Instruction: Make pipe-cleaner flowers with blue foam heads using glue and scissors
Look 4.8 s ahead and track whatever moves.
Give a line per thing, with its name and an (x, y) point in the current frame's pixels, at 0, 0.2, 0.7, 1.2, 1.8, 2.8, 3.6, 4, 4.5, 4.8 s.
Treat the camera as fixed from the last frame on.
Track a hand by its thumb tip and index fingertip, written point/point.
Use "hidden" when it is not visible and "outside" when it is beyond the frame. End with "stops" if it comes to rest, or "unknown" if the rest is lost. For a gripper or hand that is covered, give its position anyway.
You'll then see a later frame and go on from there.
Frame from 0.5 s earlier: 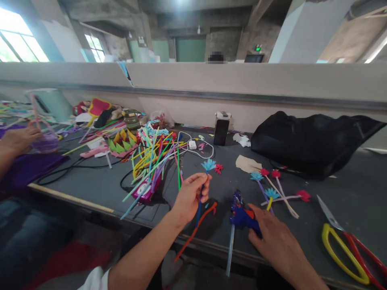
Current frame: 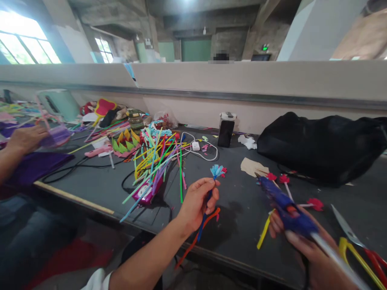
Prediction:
light blue flower with dark blue stem: (215, 177) (219, 178) (224, 183) (225, 183) (224, 183) (217, 179) (196, 171) (199, 172) (227, 183) (230, 185)
blue hot glue gun: (273, 222) (289, 221) (263, 214) (261, 213) (260, 213) (253, 212) (244, 225) stops
left hand: (215, 182)/(219, 185) (219, 183)/(221, 186) (224, 188)/(226, 193) (225, 188)/(227, 194) (225, 189)/(227, 194) (215, 185)/(219, 189) (194, 177)/(197, 179) (199, 177)/(202, 180) (225, 188)/(228, 192) (230, 191)/(232, 195)

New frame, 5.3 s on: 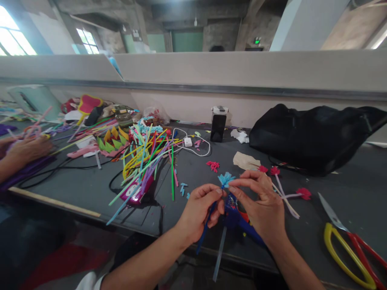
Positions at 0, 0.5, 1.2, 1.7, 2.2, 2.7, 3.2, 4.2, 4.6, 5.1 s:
light blue flower with dark blue stem: (224, 185) (224, 185) (225, 187) (225, 187) (222, 186) (181, 165) (180, 164) (217, 179) (223, 184) (224, 184)
left hand: (224, 190)/(224, 197) (224, 191)/(225, 197) (225, 192)/(224, 198) (226, 193)/(225, 199) (222, 191)/(222, 196) (183, 170)/(186, 171) (181, 169)/(183, 172) (217, 183)/(221, 190) (222, 188)/(223, 195) (222, 189)/(223, 197)
right hand: (234, 186)/(231, 185) (235, 186)/(231, 185) (234, 186)/(232, 186) (233, 185)/(232, 185) (232, 186)/(231, 181) (217, 189)/(214, 187) (185, 184)/(186, 184) (234, 185)/(233, 188) stops

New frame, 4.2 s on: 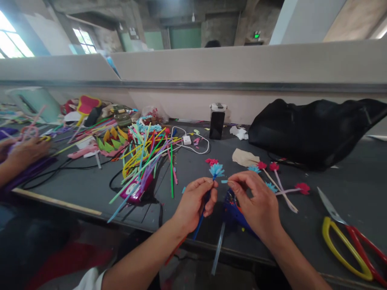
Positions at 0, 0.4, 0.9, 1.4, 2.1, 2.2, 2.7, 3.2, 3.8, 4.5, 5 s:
light blue flower with dark blue stem: (215, 176) (220, 180) (221, 180) (222, 181) (223, 184) (223, 184) (222, 182) (221, 180) (220, 182) (187, 162) (193, 168)
left hand: (214, 180)/(218, 186) (219, 184)/(221, 192) (220, 185)/(221, 193) (220, 186)/(221, 193) (221, 189)/(221, 195) (222, 189)/(221, 195) (222, 187)/(221, 194) (221, 185)/(222, 192) (219, 186)/(219, 193) (189, 168)/(191, 172) (194, 173)/(196, 177)
right hand: (231, 181)/(231, 184) (229, 183)/(228, 186) (229, 182)/(229, 186) (229, 182)/(230, 187) (230, 182)/(231, 187) (230, 182)/(231, 187) (231, 182)/(230, 180) (243, 179)/(240, 177) (231, 185)/(229, 179) (219, 188)/(215, 187) (200, 191)/(199, 195)

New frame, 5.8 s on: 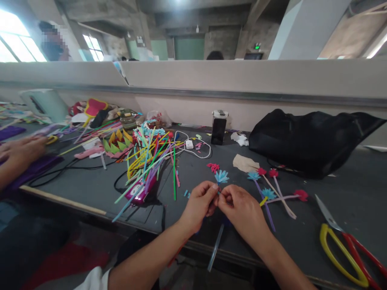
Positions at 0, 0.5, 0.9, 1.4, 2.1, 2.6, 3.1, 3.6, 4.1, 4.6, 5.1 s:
light blue flower with dark blue stem: (220, 181) (220, 183) (224, 186) (225, 188) (225, 191) (224, 189) (223, 190) (225, 192) stops
small light blue petal piece: (219, 193) (221, 193) (226, 188) hidden hidden hidden hidden hidden hidden hidden hidden
left hand: (219, 185)/(217, 193) (220, 187)/(218, 196) (223, 190)/(222, 198) (224, 192)/(222, 199) (225, 196)/(222, 202) (223, 193)/(221, 199) (222, 193)/(220, 197) (224, 195)/(221, 199) stops
right hand: (221, 196)/(224, 202) (226, 194)/(226, 197) (232, 190)/(232, 193) (233, 189)/(232, 193) (235, 193)/(234, 198) (233, 190)/(233, 192) (233, 194)/(230, 188) (231, 192)/(230, 190) (232, 193)/(230, 194) stops

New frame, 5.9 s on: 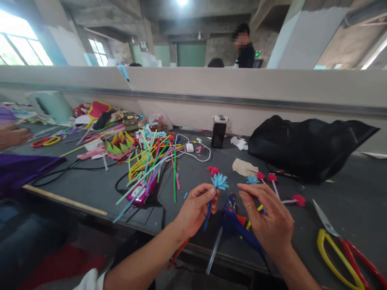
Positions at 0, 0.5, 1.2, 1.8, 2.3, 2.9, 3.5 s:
light blue flower with dark blue stem: (218, 186) (215, 186) (212, 187) (218, 195) (235, 222) (259, 249) (266, 244)
left hand: (216, 191)/(216, 194) (215, 192)/(216, 193) (214, 194)/(212, 191) (224, 204)/(220, 201) (248, 244)/(246, 231) outside/(277, 259) outside/(269, 255)
right hand: (244, 194)/(239, 188) (231, 195)/(229, 186) (230, 197)/(227, 190) (219, 215)/(218, 213) (246, 264)/(240, 271) outside (283, 282)/(267, 285)

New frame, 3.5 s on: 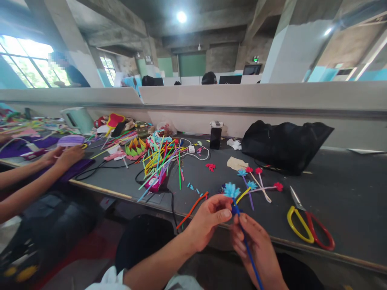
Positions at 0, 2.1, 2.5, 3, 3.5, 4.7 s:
light blue flower with dark blue stem: (233, 198) (272, 187) (272, 187) (266, 185) (257, 186) (249, 182)
orange pipe cleaner: (192, 210) (193, 216) (196, 208) (200, 203) (206, 206) (188, 191)
left hand: (232, 214)/(234, 203) (205, 203)/(210, 199) (201, 194)/(204, 184) (208, 186)/(209, 183) (211, 183)/(211, 181) (192, 174)/(191, 174)
right hand: (241, 217)/(235, 223) (266, 195)/(270, 197) (265, 195)/(269, 197) (261, 193)/(264, 195) (257, 192)/(261, 193) (205, 171)/(205, 172)

